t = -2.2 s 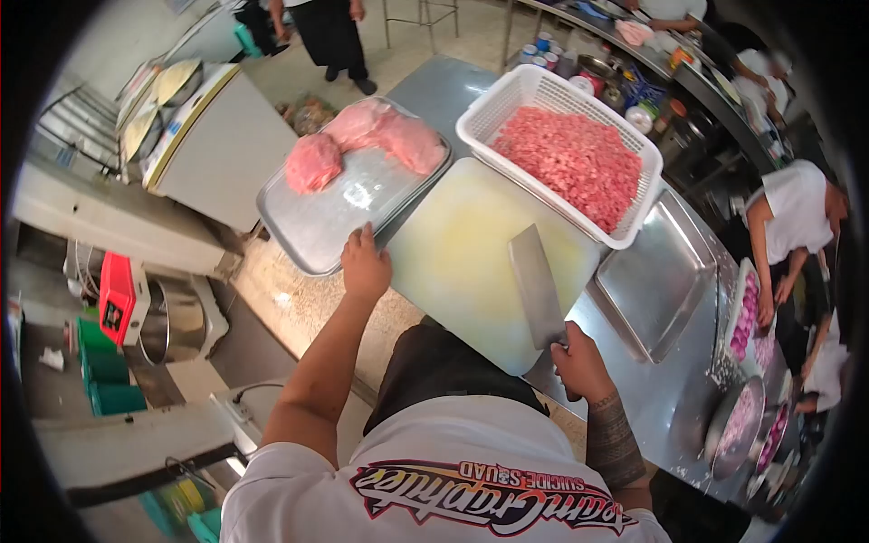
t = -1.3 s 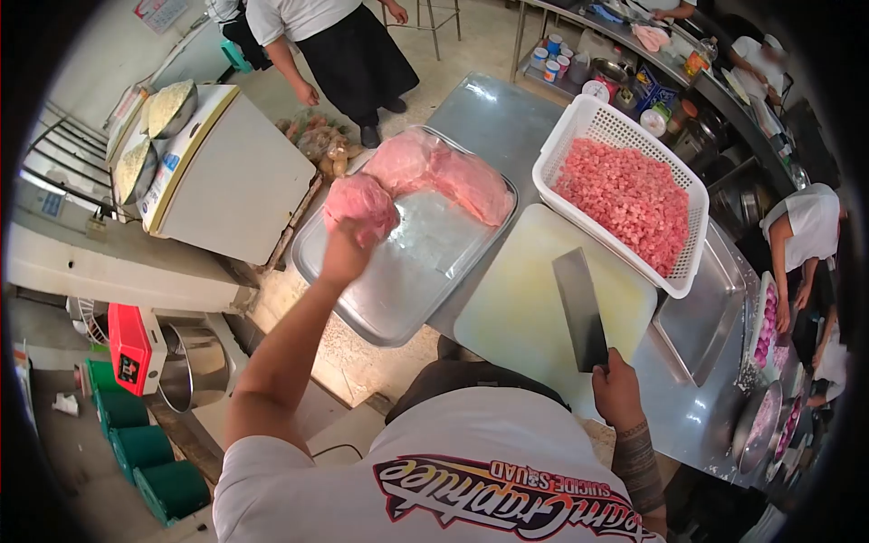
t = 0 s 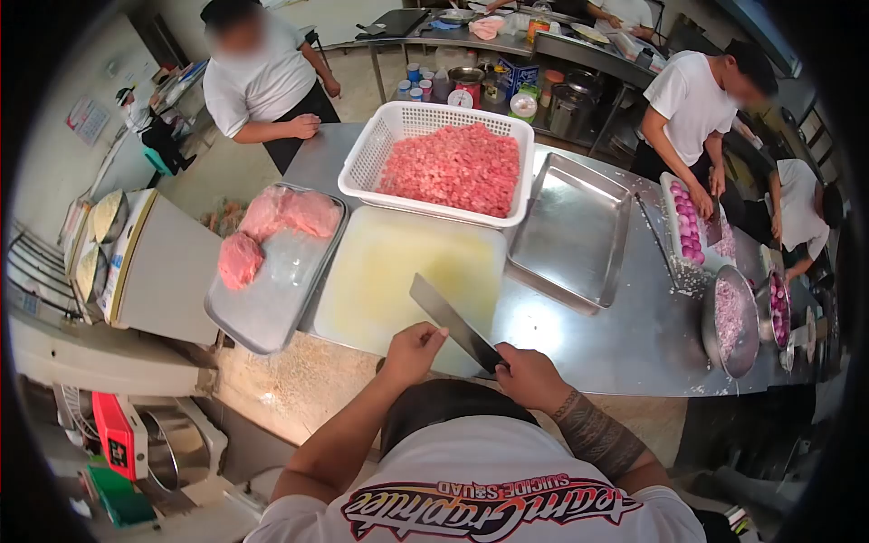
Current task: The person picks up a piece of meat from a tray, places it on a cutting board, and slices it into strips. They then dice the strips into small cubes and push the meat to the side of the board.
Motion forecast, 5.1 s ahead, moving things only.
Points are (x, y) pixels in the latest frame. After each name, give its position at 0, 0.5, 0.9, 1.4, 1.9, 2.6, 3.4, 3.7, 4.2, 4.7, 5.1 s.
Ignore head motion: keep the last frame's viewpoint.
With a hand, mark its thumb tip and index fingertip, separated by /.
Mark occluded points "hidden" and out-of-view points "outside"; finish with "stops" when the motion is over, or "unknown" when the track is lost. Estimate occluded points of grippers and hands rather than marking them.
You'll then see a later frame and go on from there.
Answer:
steel cleaver: (455, 323) (472, 358) (457, 360) (512, 326) (537, 374) (537, 385) (524, 372) (529, 369) (519, 382) (514, 390) (512, 390)
left hand: (445, 330)/(439, 340) (479, 365)/(487, 387) (471, 373)/(474, 391) (479, 363)/(488, 375) (551, 409)/(556, 414) (573, 413)/(573, 417) (580, 401)/(576, 405) (582, 400)/(577, 401) (576, 409)/(570, 415) (569, 418)/(564, 421) (564, 419)/(559, 423)
right hand: (499, 370)/(500, 357) (528, 415)/(515, 386) (515, 429)/(511, 393) (553, 403)/(541, 371) (596, 422)/(576, 399) (598, 426)/(576, 405) (592, 421)/(572, 397) (595, 419)/(574, 397) (584, 428)/(566, 405) (577, 440)/(559, 413) (572, 442)/(555, 415)

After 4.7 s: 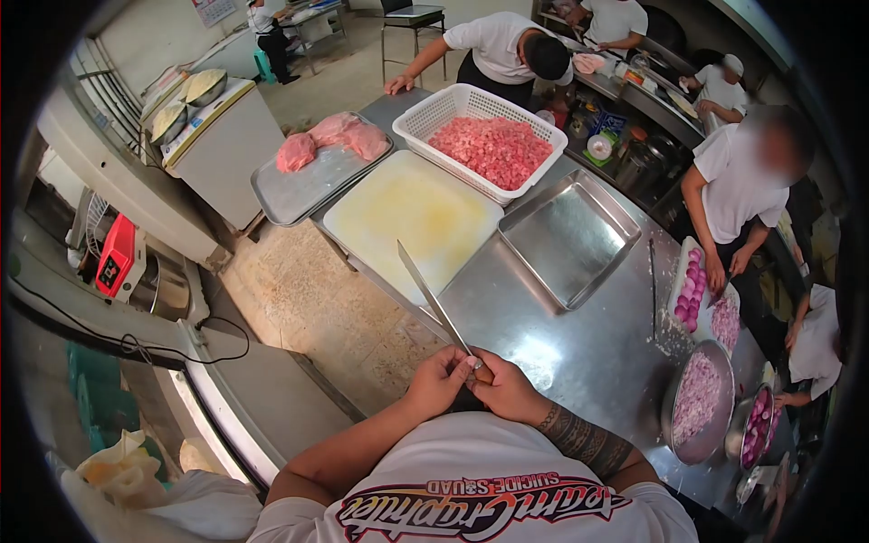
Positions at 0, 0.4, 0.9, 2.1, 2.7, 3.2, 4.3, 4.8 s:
steel cleaver: (432, 297) (430, 297) (431, 299) (434, 305) (437, 303) (439, 302) (474, 292) (451, 229)
left hand: (474, 361)/(469, 367) (469, 361)/(465, 367) (472, 362)/(468, 367) (476, 364)/(472, 370) (475, 366)/(474, 370) (482, 363)/(477, 369) (469, 344)/(466, 349) (458, 287)/(457, 294)
right hand: (469, 384)/(464, 347) (463, 383)/(460, 347) (466, 383)/(462, 349) (473, 389)/(466, 353) (473, 389)/(468, 352) (479, 387)/(473, 354) (495, 368)/(491, 340) (452, 296)/(455, 281)

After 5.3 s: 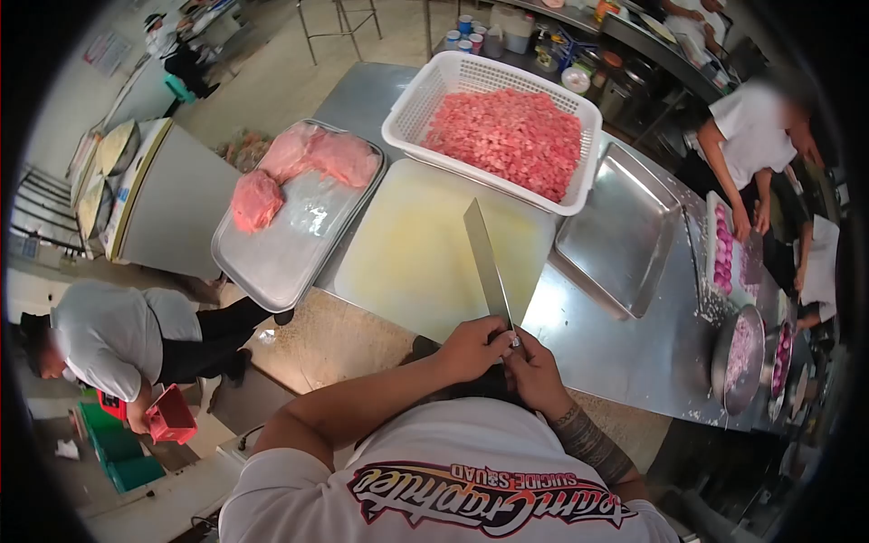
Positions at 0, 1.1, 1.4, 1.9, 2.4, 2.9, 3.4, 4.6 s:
steel cleaver: (487, 262) (447, 250) (445, 255) (445, 258) (449, 258) (456, 247) (417, 236) (334, 174)
long piece of raw pink meat: (345, 159) (346, 164) (343, 156) (336, 139) (319, 104) (301, 117) (300, 116) (306, 95)
left hand: (509, 337)/(506, 340) (335, 177)/(376, 157) (337, 165)/(375, 143) (341, 146)/(375, 129) (325, 90)/(339, 74) (281, 88)/(287, 90) (280, 87)/(285, 91) (283, 64)/(292, 64)
right hand: (504, 351)/(504, 325) (417, 321)/(440, 307) (416, 324)/(440, 310) (417, 328)/(442, 311) (424, 329)/(446, 311) (434, 319)/(458, 303) (411, 311)/(430, 286) (338, 240)/(356, 220)

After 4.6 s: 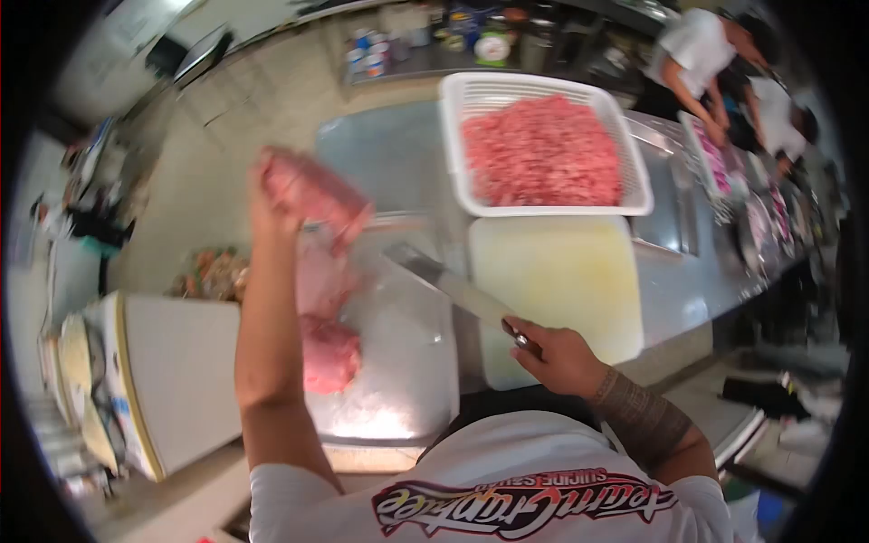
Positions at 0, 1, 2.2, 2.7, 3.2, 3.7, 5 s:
steel cleaver: (448, 284) (621, 302) (602, 300) (616, 291) (578, 277) (590, 294) (576, 295)
long piece of raw pink meat: (318, 193) (535, 296) (570, 307) (574, 310) (575, 310) (577, 309) (570, 310)
left hand: (261, 163)/(274, 158) (540, 319)/(514, 274) (595, 324)/(584, 293) (568, 300)/(561, 276) (566, 297)/(558, 273) (566, 295)/(559, 275) (558, 223)/(555, 242)
right hand: (519, 355)/(513, 322) (639, 351)/(631, 330) (645, 342)/(646, 331) (663, 341)/(666, 331) (634, 329)/(632, 316) (642, 342)/(641, 333) (625, 333)/(624, 325)

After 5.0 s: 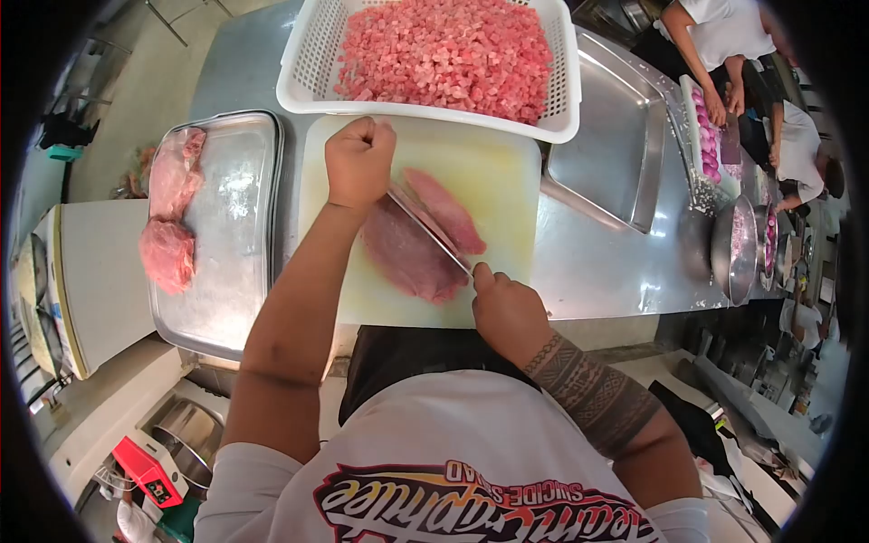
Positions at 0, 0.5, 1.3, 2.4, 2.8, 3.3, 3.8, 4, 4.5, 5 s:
steel cleaver: (421, 225) (443, 247) (463, 255) (416, 225) (416, 225) (411, 219) (401, 215) (423, 227) (456, 244) (461, 241)
long piece of raw pink meat: (414, 247) (414, 247) (414, 247) (414, 247) (414, 247) (426, 239) (425, 236) (429, 236) (417, 235) (417, 235)
left hand: (392, 125)/(383, 150) (434, 216)/(433, 215) (408, 99)/(416, 110) (372, 121)/(363, 151) (384, 120)/(369, 148) (413, 254)/(390, 204) (411, 255)/(386, 207) (412, 258)/(396, 210) (332, 241)/(327, 233) (357, 230)/(354, 224)
right hand: (484, 295)/(485, 284) (486, 300)/(483, 283) (529, 348)/(535, 338) (485, 306)/(484, 294) (481, 301)/(485, 292) (480, 302)/(480, 289) (473, 304)/(473, 283) (488, 313)/(489, 302) (514, 330)/(520, 314) (515, 325)/(521, 310)

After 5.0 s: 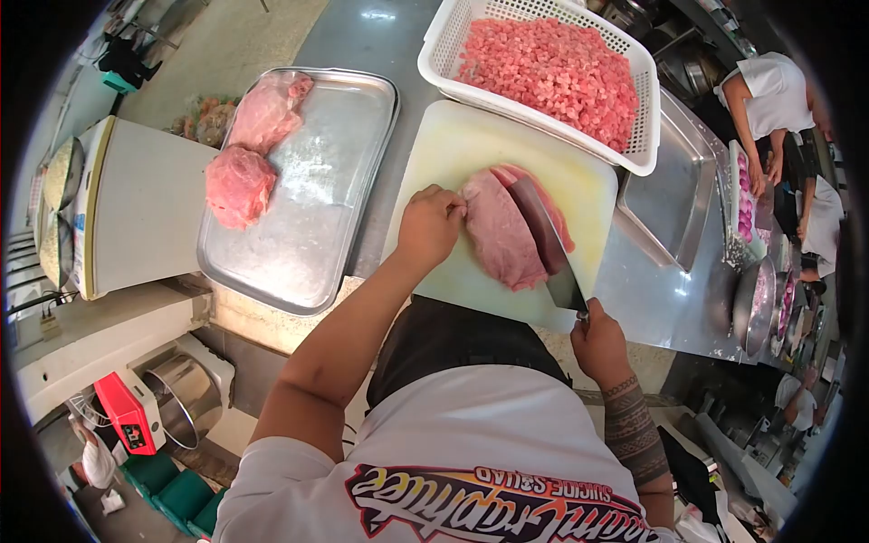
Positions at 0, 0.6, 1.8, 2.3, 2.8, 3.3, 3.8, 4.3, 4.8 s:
steel cleaver: (546, 242) (550, 241) (551, 245) (558, 237) (539, 213) (500, 171) (530, 226) (537, 223) (490, 168)
left hand: (459, 208)/(457, 202) (374, 306)/(385, 288) (337, 361)/(331, 366) (501, 240)/(495, 203) (499, 243)/(494, 185) stops
right hand: (580, 325)/(586, 313) (580, 322)/(586, 301) (580, 324)/(583, 295) (588, 328)/(597, 319) (590, 311)/(595, 293) (543, 269)/(551, 250) (575, 315)/(579, 302) (581, 326)/(588, 311) (526, 261)/(537, 245)

